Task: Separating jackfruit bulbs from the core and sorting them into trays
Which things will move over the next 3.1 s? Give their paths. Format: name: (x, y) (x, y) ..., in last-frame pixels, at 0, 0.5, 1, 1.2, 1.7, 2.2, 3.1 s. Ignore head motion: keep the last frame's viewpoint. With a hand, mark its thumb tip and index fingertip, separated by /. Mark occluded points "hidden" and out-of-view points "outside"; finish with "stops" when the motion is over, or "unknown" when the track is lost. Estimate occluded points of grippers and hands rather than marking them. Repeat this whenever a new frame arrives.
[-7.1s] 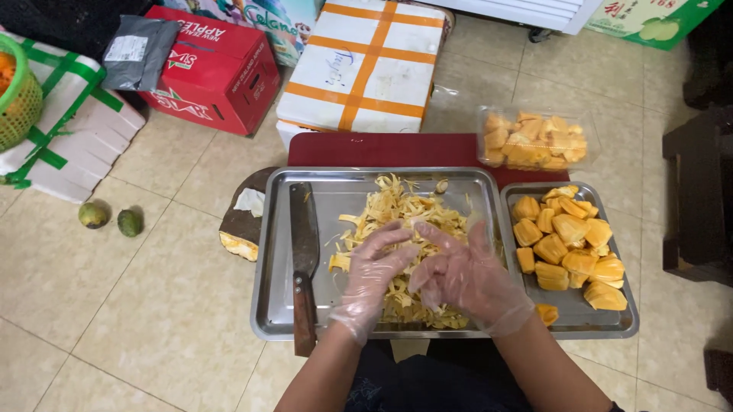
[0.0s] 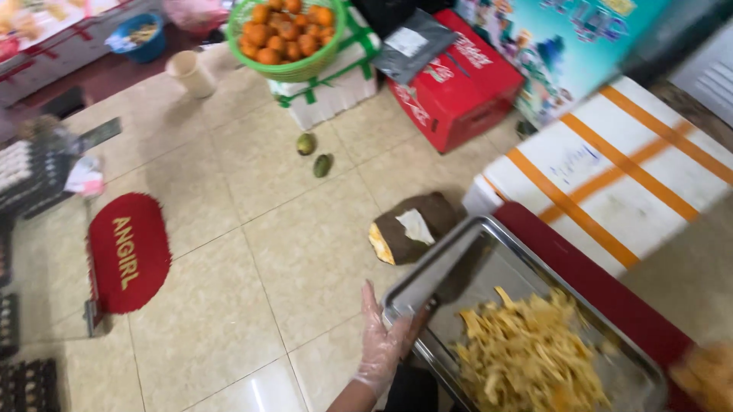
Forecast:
left hand: (406, 312)/(366, 284) (520, 362)/(507, 330) outside outside outside outside outside

